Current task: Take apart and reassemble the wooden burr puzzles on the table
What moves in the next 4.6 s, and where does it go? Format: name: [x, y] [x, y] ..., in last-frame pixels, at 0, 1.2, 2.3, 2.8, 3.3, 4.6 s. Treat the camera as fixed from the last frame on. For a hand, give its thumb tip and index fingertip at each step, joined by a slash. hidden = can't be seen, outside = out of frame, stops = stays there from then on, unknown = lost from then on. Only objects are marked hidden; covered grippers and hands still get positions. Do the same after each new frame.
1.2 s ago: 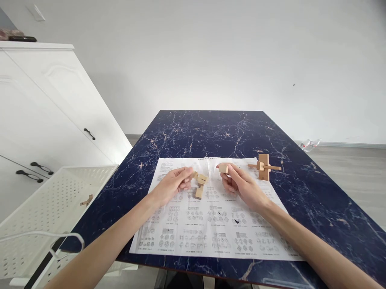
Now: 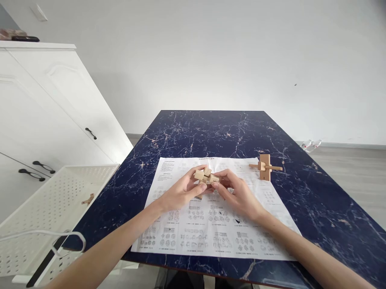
light wooden notched puzzle piece: [202, 174] [204, 182] [208, 190] [192, 166] [198, 170] [209, 189]
light wooden notched puzzle piece: [211, 180] [210, 183] [207, 183] [191, 164] [197, 166] [207, 182]
light wooden notched puzzle piece: [200, 193] [200, 193] [200, 193] [200, 193] [212, 181] [209, 185]
left hand: [207, 186]/[210, 167] [205, 180]/[211, 176] [215, 208]/[211, 180] [200, 172]/[194, 161] [206, 181]/[198, 162] [217, 204]/[208, 178]
right hand: [213, 183]/[214, 182] [213, 183]/[217, 195] [214, 178]/[225, 194] [204, 203]/[198, 183] [210, 189]/[211, 176] [211, 186]/[209, 181]

